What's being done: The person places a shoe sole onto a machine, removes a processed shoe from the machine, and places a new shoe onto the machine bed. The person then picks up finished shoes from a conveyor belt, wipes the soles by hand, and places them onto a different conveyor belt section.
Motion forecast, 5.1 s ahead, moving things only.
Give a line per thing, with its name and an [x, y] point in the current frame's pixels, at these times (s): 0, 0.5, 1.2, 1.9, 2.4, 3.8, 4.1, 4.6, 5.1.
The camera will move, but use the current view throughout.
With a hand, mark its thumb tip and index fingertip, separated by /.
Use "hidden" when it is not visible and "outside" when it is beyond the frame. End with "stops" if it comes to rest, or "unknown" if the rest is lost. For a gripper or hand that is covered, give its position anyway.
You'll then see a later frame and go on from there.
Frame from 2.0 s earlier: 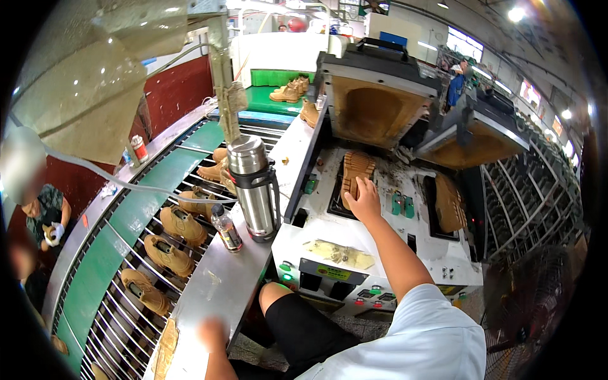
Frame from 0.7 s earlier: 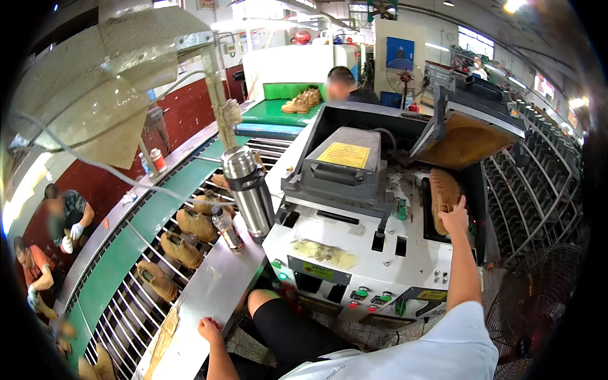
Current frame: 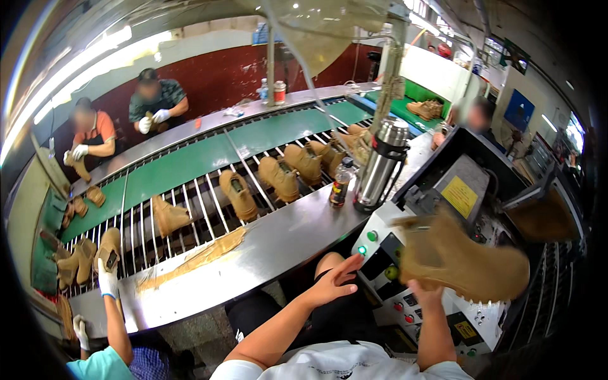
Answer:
tan suede boot: [461, 260] [183, 218] [222, 200] stops
tan suede boot: [169, 217] [169, 211] [169, 206] [163, 227] [227, 263] [438, 281] [463, 283] [520, 252] [505, 257]
left hand: [351, 287]/[354, 257] [178, 238]/[187, 231] [199, 216]/[187, 210] [151, 234]/[160, 232] [209, 288]/[233, 275] [415, 305]/[416, 285] [410, 308]/[413, 295] [370, 287]/[365, 293] [370, 286]/[365, 292]
right hand: [413, 285]/[426, 262] [311, 301]/[311, 287] [263, 271]/[265, 272] [257, 266]/[258, 264] [256, 270]/[248, 260] [419, 319]/[442, 266] [459, 316]/[484, 276] [520, 250]/[534, 245] [502, 254]/[517, 253]

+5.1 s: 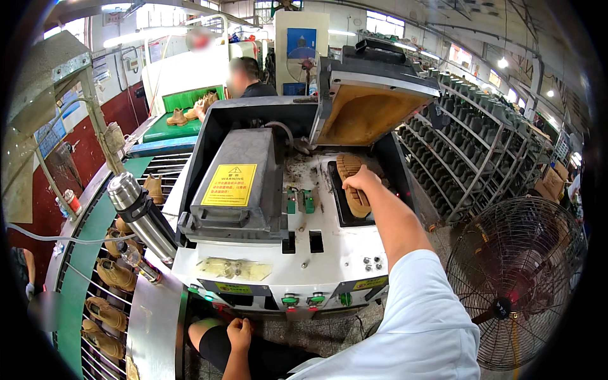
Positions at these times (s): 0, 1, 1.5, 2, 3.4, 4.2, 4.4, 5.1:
tan suede boot: hidden [245, 186] [246, 182] [248, 179] [105, 373] [105, 361] stops
left hand: [246, 318]/[248, 326] [293, 310]/[296, 311] outside outside [105, 375]/[104, 377] unknown
right hand: [347, 186]/[366, 168] [379, 301]/[376, 307] [233, 203]/[242, 182] [233, 191]/[258, 162] [156, 368]/[149, 359] outside outside outside

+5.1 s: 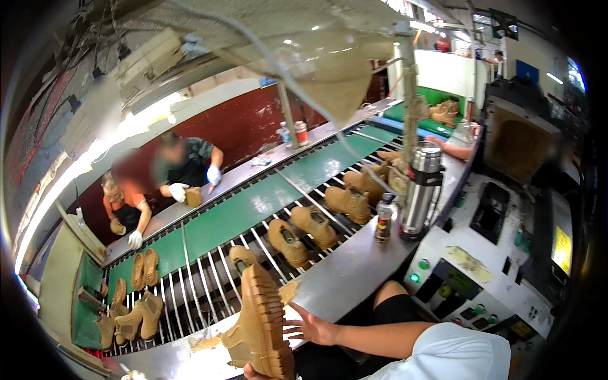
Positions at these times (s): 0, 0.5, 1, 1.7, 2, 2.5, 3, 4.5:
tan suede boot: [258, 325] [435, 285] [437, 282] [491, 218] [503, 196] [492, 205] [495, 205] [497, 206]
left hand: [247, 359]/[262, 348] [362, 318]/[366, 319] [394, 313]/[394, 303] [394, 315]/[397, 317] [302, 313]/[303, 315] [298, 317]/[299, 320] [296, 315]/[298, 318] [298, 312]/[300, 316]
right hand: [303, 317]/[286, 306] [434, 306]/[435, 267] [433, 312]/[444, 261] [490, 232]/[507, 209] [504, 189]/[519, 182] [490, 198]/[503, 201] [493, 202]/[499, 208] [482, 219]/[491, 203]

